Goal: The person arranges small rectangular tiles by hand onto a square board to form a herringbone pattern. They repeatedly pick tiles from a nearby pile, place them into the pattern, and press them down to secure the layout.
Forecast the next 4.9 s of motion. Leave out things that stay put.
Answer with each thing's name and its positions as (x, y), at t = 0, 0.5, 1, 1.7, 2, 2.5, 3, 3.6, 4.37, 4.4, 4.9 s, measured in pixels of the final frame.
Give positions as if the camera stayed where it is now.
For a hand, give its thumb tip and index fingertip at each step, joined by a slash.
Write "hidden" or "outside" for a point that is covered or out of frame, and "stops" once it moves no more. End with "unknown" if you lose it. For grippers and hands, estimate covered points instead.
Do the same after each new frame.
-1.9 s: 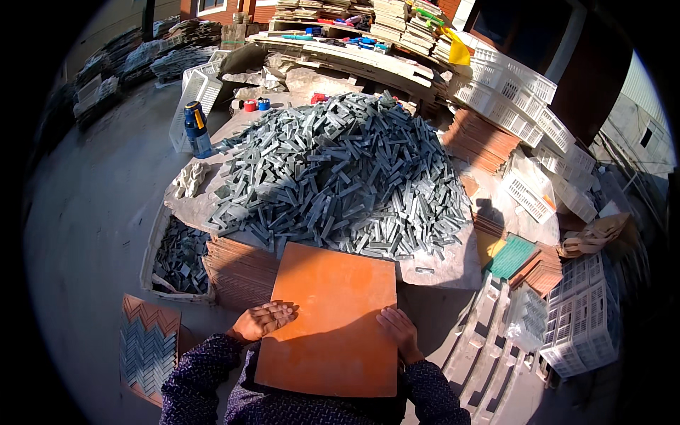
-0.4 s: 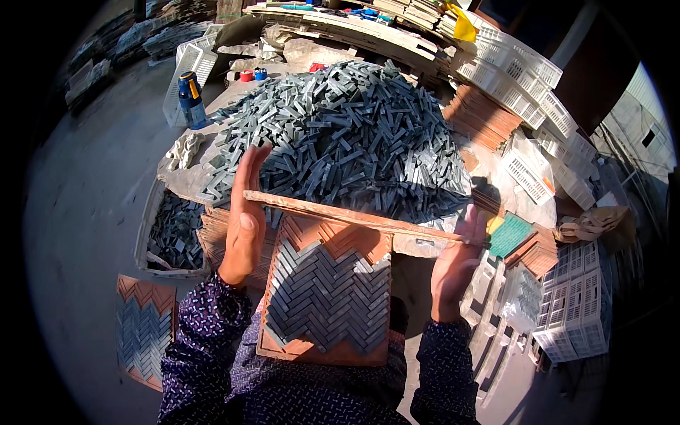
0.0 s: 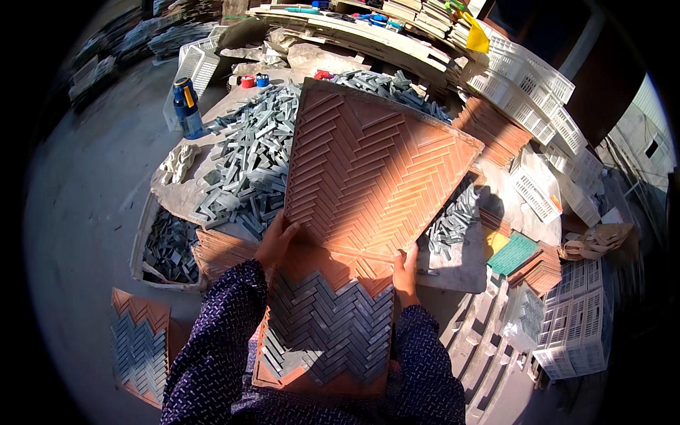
empty orange herringbone mold board: (370, 170) (359, 113) (368, 105) (369, 103) (371, 81) (374, 98) stops
left hand: (294, 223)/(293, 206) (304, 134)/(310, 137) (329, 128)/(330, 123) (330, 126)/(335, 126) (315, 138)/(318, 138) (202, 285)/(208, 278) (244, 356)/(243, 334) (303, 378)/(302, 341) (302, 358)/(298, 318) stops
right hand: (394, 249)/(407, 237) (422, 183)/(433, 168) (393, 283)/(392, 271) (383, 183)/(381, 173) (386, 95)/(382, 98) (405, 245)/(394, 240) (390, 364)/(391, 355) (379, 363)/(379, 355) (358, 349)/(356, 341) (358, 349)/(356, 341) (337, 346)/(338, 325)

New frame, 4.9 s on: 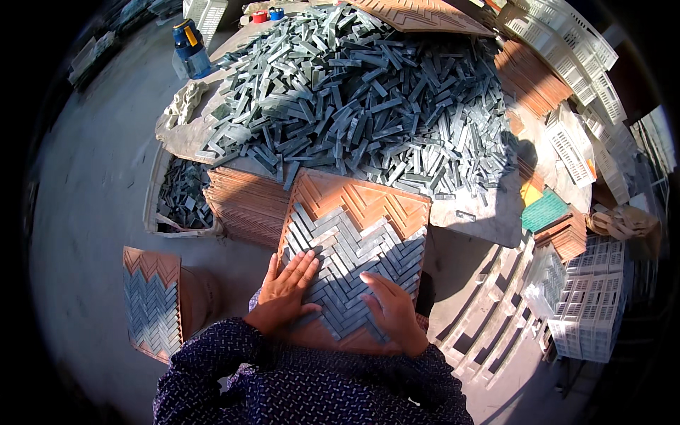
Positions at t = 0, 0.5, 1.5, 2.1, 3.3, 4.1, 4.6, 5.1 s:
left hand: (319, 308)/(315, 259) (338, 301)/(334, 255) (323, 247)/(319, 207) (306, 231)/(313, 197) (341, 248)/(348, 206) (340, 254)/(354, 220) (344, 266)/(352, 227) (371, 264)/(372, 222)
right hand: (360, 297)/(364, 274) (353, 278)/(368, 240) (320, 272)/(340, 225) (328, 251)/(347, 214) (391, 273)/(411, 243) (344, 271)/(364, 229) (357, 267)/(383, 233) (374, 245)/(385, 216)

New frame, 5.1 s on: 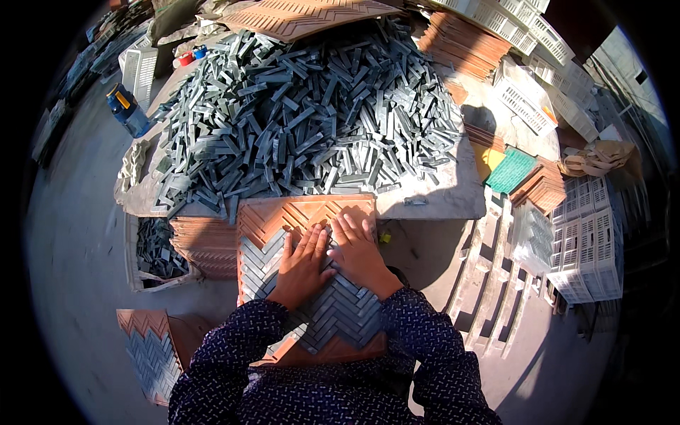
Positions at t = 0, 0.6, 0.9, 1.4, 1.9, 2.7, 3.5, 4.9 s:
left hand: (334, 272)/(323, 232) (329, 274)/(315, 235) (329, 273)/(317, 235) (327, 269)/(317, 236) (339, 342)/(332, 300) (337, 352)/(337, 313) (339, 356)/(335, 314) (323, 327)/(315, 284)
right hand: (331, 253)/(334, 223) (329, 234)/(332, 226) (331, 233)/(334, 224) (321, 323)/(328, 283) (384, 307)/(395, 279) (367, 326)/(378, 298) (345, 340)/(360, 293) (346, 345)/(346, 305)

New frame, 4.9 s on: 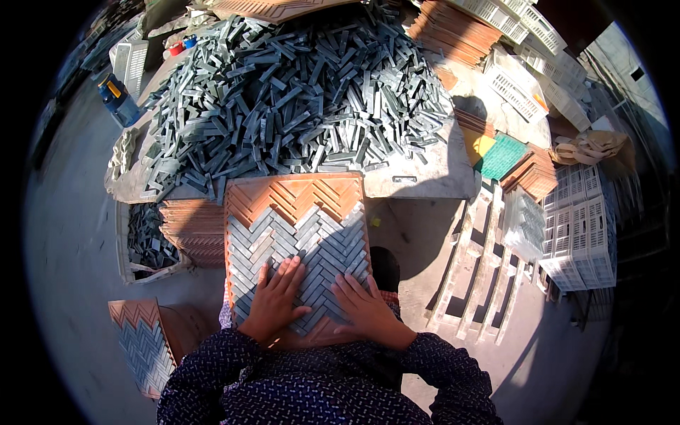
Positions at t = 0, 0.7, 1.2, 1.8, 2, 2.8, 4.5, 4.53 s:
left hand: (311, 310)/(302, 266) (337, 324)/(344, 287) (331, 319)/(335, 281) (323, 305)/(322, 263) (285, 289)/(271, 250) (281, 347)/(268, 310) (291, 251)/(283, 216) (292, 251)/(284, 216)
right hand: (335, 329)/(334, 286) (353, 305)/(355, 280) (350, 338)/(357, 308) (346, 325)/(375, 289) (351, 318)/(384, 283) (308, 317)/(315, 272) (297, 290)/(299, 243) (297, 291)/(299, 244)

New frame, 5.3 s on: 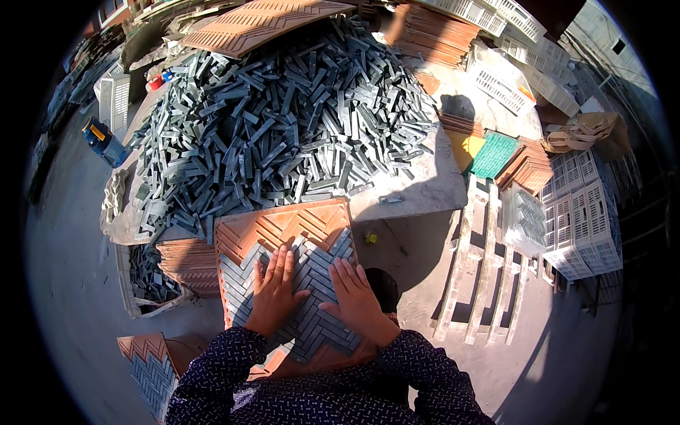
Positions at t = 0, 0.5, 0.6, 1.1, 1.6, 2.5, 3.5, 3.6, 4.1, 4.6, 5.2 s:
left hand: (307, 292)/(291, 252) (318, 302)/(301, 262) (317, 301)/(300, 261) (322, 310)/(307, 272) (313, 294)/(299, 256) stops

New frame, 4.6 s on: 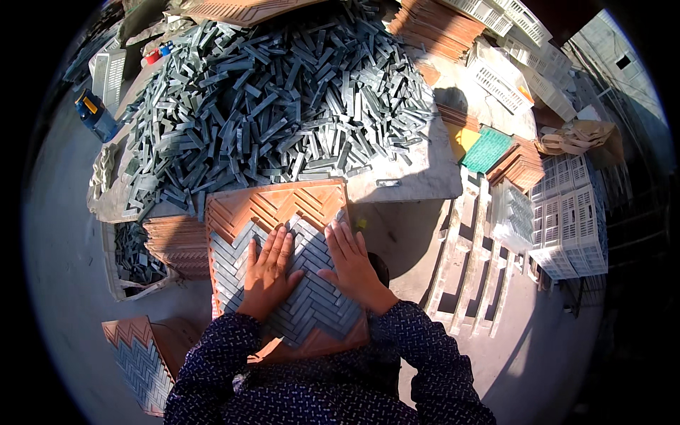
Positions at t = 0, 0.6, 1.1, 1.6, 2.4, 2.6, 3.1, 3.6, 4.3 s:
right hand: (315, 273)/(327, 230) (315, 272)/(320, 236) (348, 275)/(354, 267) (349, 283)/(370, 256) (344, 260)/(344, 237) (321, 255)/(317, 232) (304, 278)/(306, 242) (313, 285)/(314, 247) (305, 250)/(299, 218)

